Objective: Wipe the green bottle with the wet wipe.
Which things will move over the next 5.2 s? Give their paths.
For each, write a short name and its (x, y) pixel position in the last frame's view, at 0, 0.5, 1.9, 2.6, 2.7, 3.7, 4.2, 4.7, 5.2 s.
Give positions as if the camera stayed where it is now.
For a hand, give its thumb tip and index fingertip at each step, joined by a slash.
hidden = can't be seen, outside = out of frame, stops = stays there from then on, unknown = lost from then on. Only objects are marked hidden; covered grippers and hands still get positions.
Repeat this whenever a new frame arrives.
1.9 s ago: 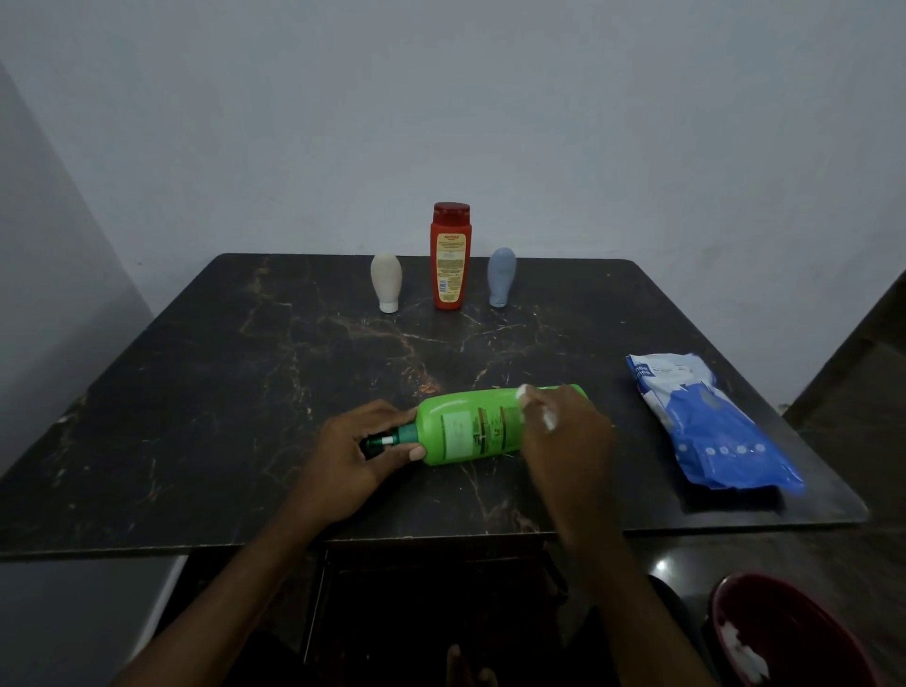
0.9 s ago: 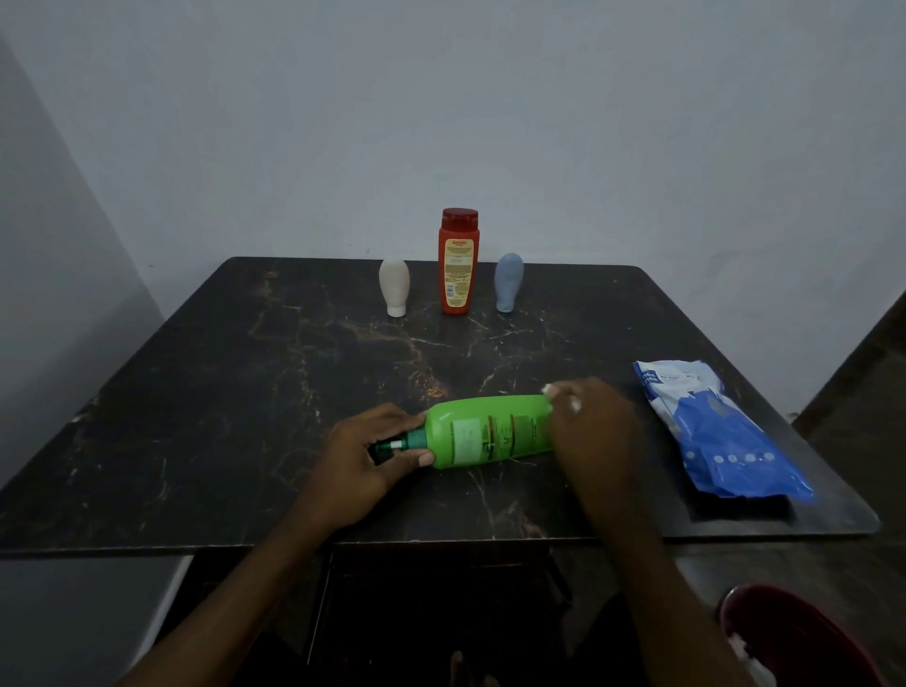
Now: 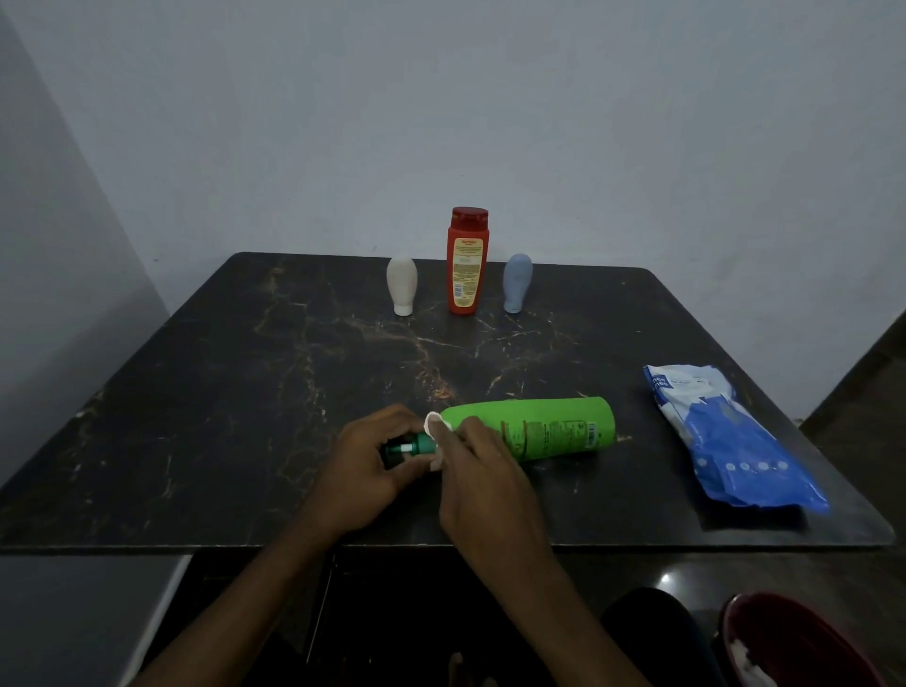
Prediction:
green pump bottle: (510, 428) (511, 427) (508, 429) (429, 361) (453, 360) (462, 425) (464, 430) (460, 425) (453, 413)
white wet wipe: (435, 428) (437, 432) (598, 398) (496, 467) (483, 470) (537, 414) (537, 415) (537, 416) (545, 420)
left hand: (443, 455)/(440, 436) (443, 463)/(438, 434) (440, 458)/(435, 424) (488, 354)/(410, 336) (497, 365)/(430, 323) (494, 462)/(484, 371) (489, 472)/(484, 374) (489, 465)/(484, 368) (486, 461)/(466, 364)
right hand: (448, 470)/(437, 416) (457, 463)/(437, 425) (614, 407)/(604, 394) (486, 466)/(478, 451) (476, 468)/(469, 455) (545, 453)/(539, 411) (531, 399)/(546, 409) (548, 448)/(544, 412) (543, 418)/(543, 406)

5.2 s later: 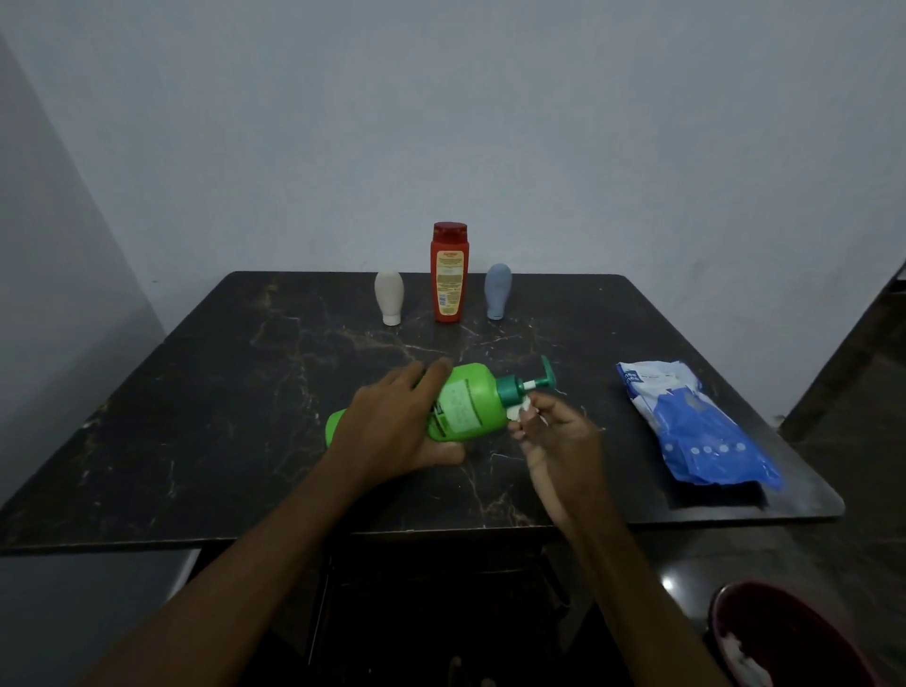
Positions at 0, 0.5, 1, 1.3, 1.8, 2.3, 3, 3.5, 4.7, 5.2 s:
green pump bottle: (436, 408) (435, 420) (408, 400) (403, 392) (405, 393) (406, 391) (400, 391) (402, 388) (415, 392) (414, 397)
white wet wipe: (520, 411) (505, 393) (513, 366) (513, 363) (507, 371) (507, 366) (508, 373) (509, 346) (495, 409) (509, 395)
left hand: (467, 451)/(446, 363) (456, 462)/(444, 377) (440, 428)/(397, 381) (437, 420)/(394, 371) (436, 420)/(393, 374) (438, 420)/(396, 369) (437, 418)/(394, 367) (438, 418)/(396, 363) (426, 367)/(427, 373) (423, 372)/(422, 374)
right hand: (517, 409)/(517, 398) (512, 401)/(499, 394) (516, 366)/(512, 353) (502, 355)/(503, 352) (502, 367)/(503, 361) (507, 351)/(502, 344) (494, 359)/(494, 353) (503, 328)/(500, 327) (493, 408)/(486, 397) (499, 394)/(500, 383)

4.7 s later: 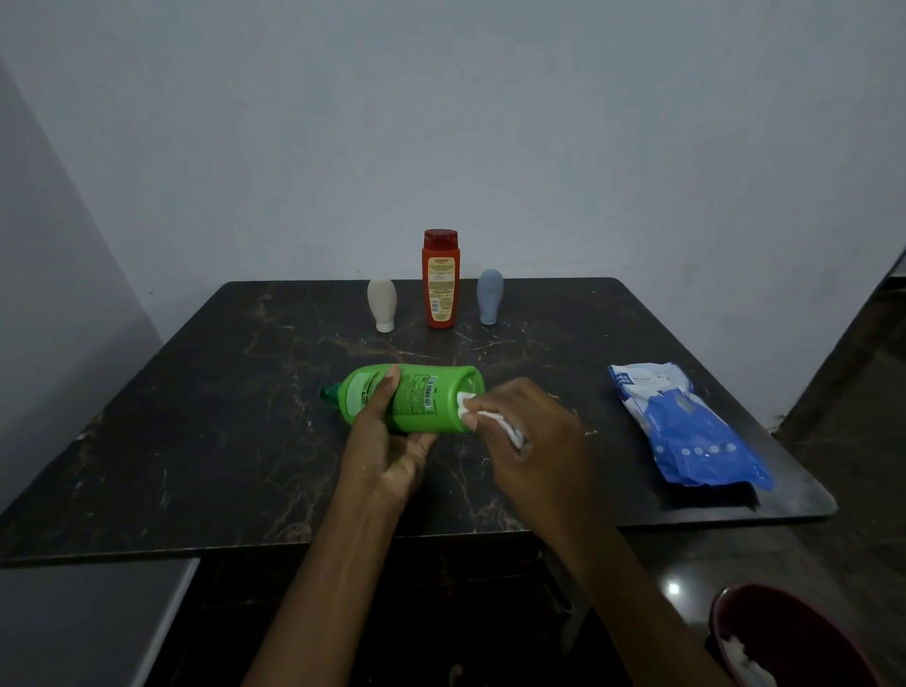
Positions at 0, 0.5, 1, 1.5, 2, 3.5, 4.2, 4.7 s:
green pump bottle: (403, 398) (403, 403) (399, 404) (397, 405) (398, 414) (542, 244) (540, 259) (539, 258)
white wet wipe: (480, 414) (495, 399) (478, 433) (485, 413) (497, 437) (565, 339) stops
left hand: (413, 373)/(417, 379) (411, 378)/(411, 380) (408, 381)/(408, 382) (408, 383)/(410, 384) (413, 392)/(409, 393) (559, 234)/(543, 203) (555, 249)/(537, 223) (555, 250)/(535, 222)
right hand: (478, 412)/(471, 401) (485, 398)/(485, 387) (468, 434)/(467, 425) (474, 413)/(475, 405) (482, 435)/(487, 435) (560, 336)/(561, 333) stops

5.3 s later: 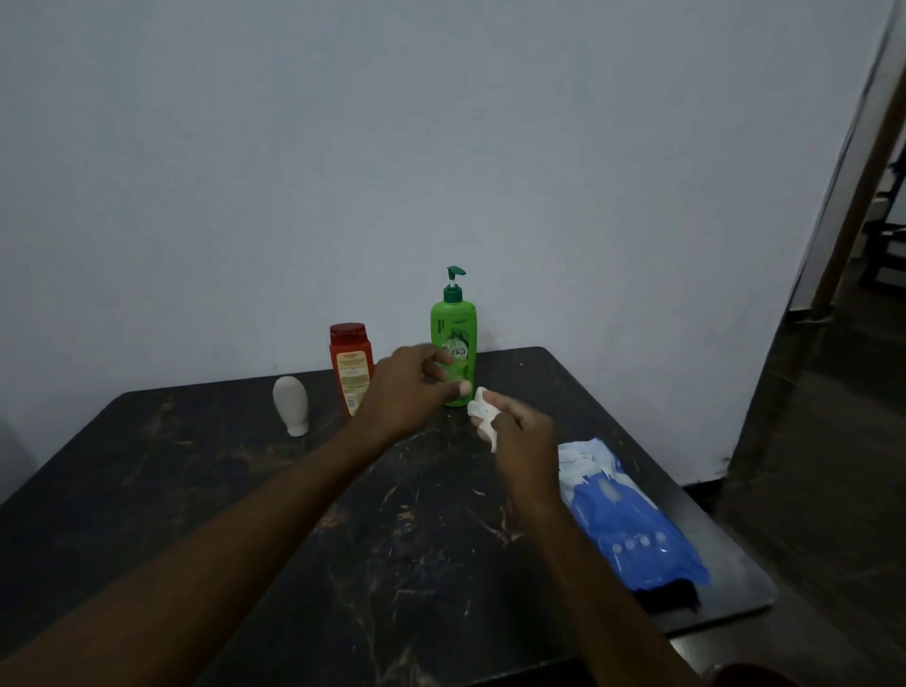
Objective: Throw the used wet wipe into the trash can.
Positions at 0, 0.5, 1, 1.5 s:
white wet wipe: (484, 415) (536, 408) (692, 372) (860, 544)
left hand: (467, 384)/(450, 363) (525, 409)/(526, 397) (678, 368)/(679, 366) (835, 530)/(839, 534)
right hand: (497, 412)/(487, 389) (545, 421)/(548, 407) (715, 376)/(712, 372) (884, 561)/(881, 547)

